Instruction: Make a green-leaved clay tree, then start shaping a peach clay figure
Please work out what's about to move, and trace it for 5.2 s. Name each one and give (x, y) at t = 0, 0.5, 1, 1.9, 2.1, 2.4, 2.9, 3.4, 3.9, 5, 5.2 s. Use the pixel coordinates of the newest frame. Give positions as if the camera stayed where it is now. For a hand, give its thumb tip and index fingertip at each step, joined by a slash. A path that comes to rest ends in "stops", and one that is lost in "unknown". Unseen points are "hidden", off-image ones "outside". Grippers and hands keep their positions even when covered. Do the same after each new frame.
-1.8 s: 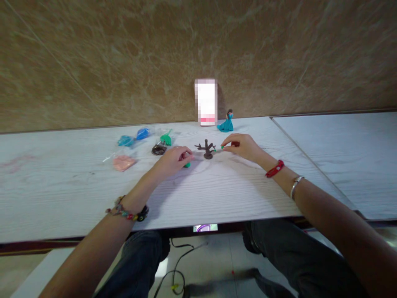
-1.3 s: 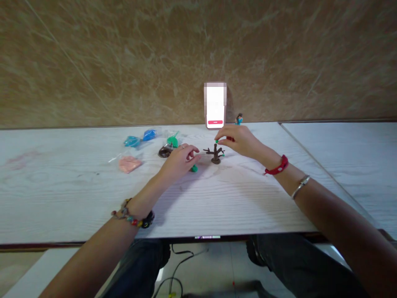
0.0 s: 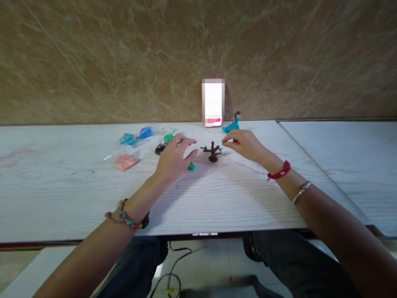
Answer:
left hand: (197, 150)/(197, 145) (220, 150)/(220, 139) (220, 150)/(217, 145) (220, 149)/(217, 148) (220, 148)/(217, 148) (219, 149)/(217, 147) (214, 149)/(213, 142) (217, 149)/(219, 143) (220, 148)/(219, 148) stops
right hand: (225, 145)/(221, 145) (226, 147)/(221, 148) (224, 147)/(221, 149) (224, 147)/(220, 150) (223, 147)/(220, 150) (224, 146)/(220, 149) (226, 147)/(223, 147) (224, 150)/(220, 150) stops

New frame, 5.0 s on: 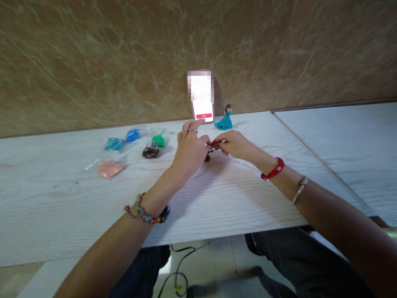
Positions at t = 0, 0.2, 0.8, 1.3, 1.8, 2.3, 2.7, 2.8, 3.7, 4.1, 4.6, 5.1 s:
left hand: (210, 145)/(210, 147) (210, 144)/(210, 146) (202, 146)/(202, 136) (203, 148)/(203, 136) (201, 149)/(201, 137) (201, 149)/(199, 136) (181, 172)/(179, 169) (182, 174)/(180, 172) (186, 171)/(184, 171) (189, 170)/(184, 170) (203, 156)/(202, 153) (208, 161)/(207, 150)
right hand: (217, 146)/(211, 152) (216, 144)/(211, 150) (219, 139)/(215, 141) (212, 147)/(213, 149) (214, 145)/(213, 150) (216, 141)/(216, 149) (228, 137)/(231, 142) (229, 139)/(234, 143) (220, 154)/(223, 156) (210, 152)/(209, 144) (212, 149)/(210, 147) (212, 148)/(209, 147)

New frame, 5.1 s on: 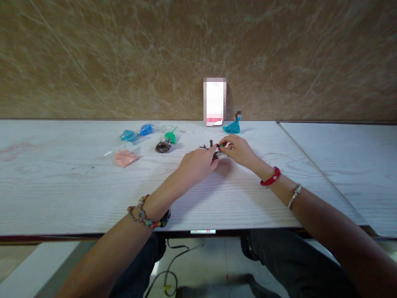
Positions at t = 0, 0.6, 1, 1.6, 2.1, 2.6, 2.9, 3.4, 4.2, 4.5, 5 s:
green clay lump: hidden hidden hidden hidden (194, 164) (195, 164) (199, 164) (205, 163) (207, 162) (201, 163) (193, 164)
left hand: (217, 159)/(216, 150) (215, 160)/(218, 153) (215, 159)/(218, 153) (215, 159)/(217, 153) (199, 139)/(200, 136) (194, 167)/(192, 167) (198, 165)/(195, 170) (203, 165)/(199, 172) (205, 164)/(206, 165) (207, 163)/(206, 166) (192, 162)/(190, 166)
right hand: (220, 149)/(218, 148) (219, 148)/(215, 147) (218, 148)/(214, 146) (219, 150)/(216, 145) (230, 133)/(228, 129) (206, 175)/(206, 176) (206, 168)/(203, 162) (207, 167)/(205, 165) (208, 164)/(203, 161) (210, 162)/(204, 164) (218, 148)/(211, 143)

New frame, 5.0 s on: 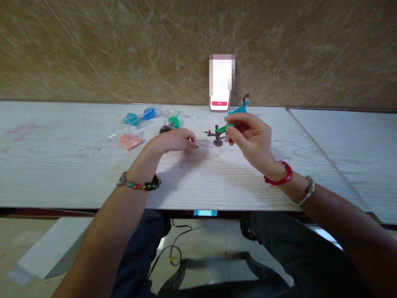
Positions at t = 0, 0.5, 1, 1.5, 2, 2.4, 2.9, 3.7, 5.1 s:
green clay leaf: (227, 127) (212, 155) (234, 161) hidden hidden hidden hidden hidden (225, 127)
left hand: (196, 146)/(194, 150) (199, 145)/(193, 144) (195, 120)/(192, 124) (208, 121)/(206, 125) (223, 136)/(220, 140) (224, 141)/(222, 143) (223, 143)/(221, 145) (223, 144)/(221, 146) (222, 134)/(219, 131)
right hand: (224, 130)/(217, 125) (210, 157)/(211, 159) (234, 161)/(236, 164) (243, 154)/(238, 155) (242, 155)/(236, 155) (245, 152)/(239, 151) (249, 150)/(242, 148) (250, 151)/(244, 149) (224, 128)/(221, 128)

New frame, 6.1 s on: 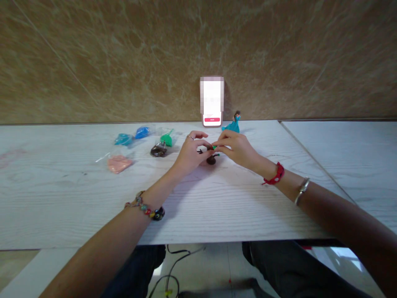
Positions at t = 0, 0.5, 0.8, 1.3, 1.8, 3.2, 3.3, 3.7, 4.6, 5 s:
green clay lump: hidden hidden (185, 168) (198, 168) (207, 179) (211, 170) (212, 167) (208, 166) (199, 164) (195, 167)
small green clay piece: hidden hidden hidden hidden hidden hidden hidden hidden (222, 159) (211, 176)
left hand: (214, 150)/(212, 149) (215, 152)/(213, 147) (199, 164)/(198, 151) (199, 179)/(197, 174) (197, 181)/(197, 169) (210, 178)/(209, 179) (213, 176)/(210, 178) (213, 172)/(212, 173) (203, 164)/(201, 165) (196, 176)/(194, 176)
right hand: (215, 147)/(210, 149) (224, 139)/(219, 138) (228, 146)/(226, 148) (219, 174)/(214, 168) (209, 185)/(201, 177) (212, 173)/(208, 172) (213, 170)/(207, 167) (214, 167)/(207, 166) (219, 161)/(216, 161) (211, 178)/(209, 178)

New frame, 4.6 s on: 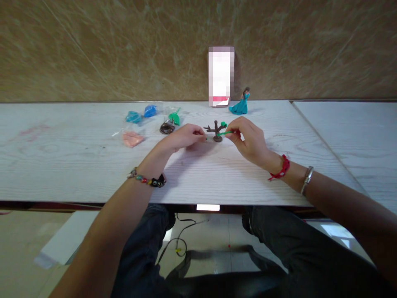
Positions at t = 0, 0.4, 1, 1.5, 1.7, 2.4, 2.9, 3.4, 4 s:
green clay lump: (205, 140) (201, 143) (195, 147) stops
small green clay piece: (228, 133) (216, 151) hidden hidden hidden hidden hidden hidden (243, 140)
left hand: (209, 141)/(207, 142) (203, 151)/(200, 152) (204, 146)/(197, 146) (204, 145)/(197, 144) stops
right hand: (225, 135)/(222, 136) (217, 153)/(214, 153) (218, 154)/(217, 155) (219, 152)/(219, 153) (226, 150)/(221, 153) (229, 149)/(228, 152) (233, 148)/(230, 151) (234, 148)/(232, 149) (239, 145)/(236, 145)

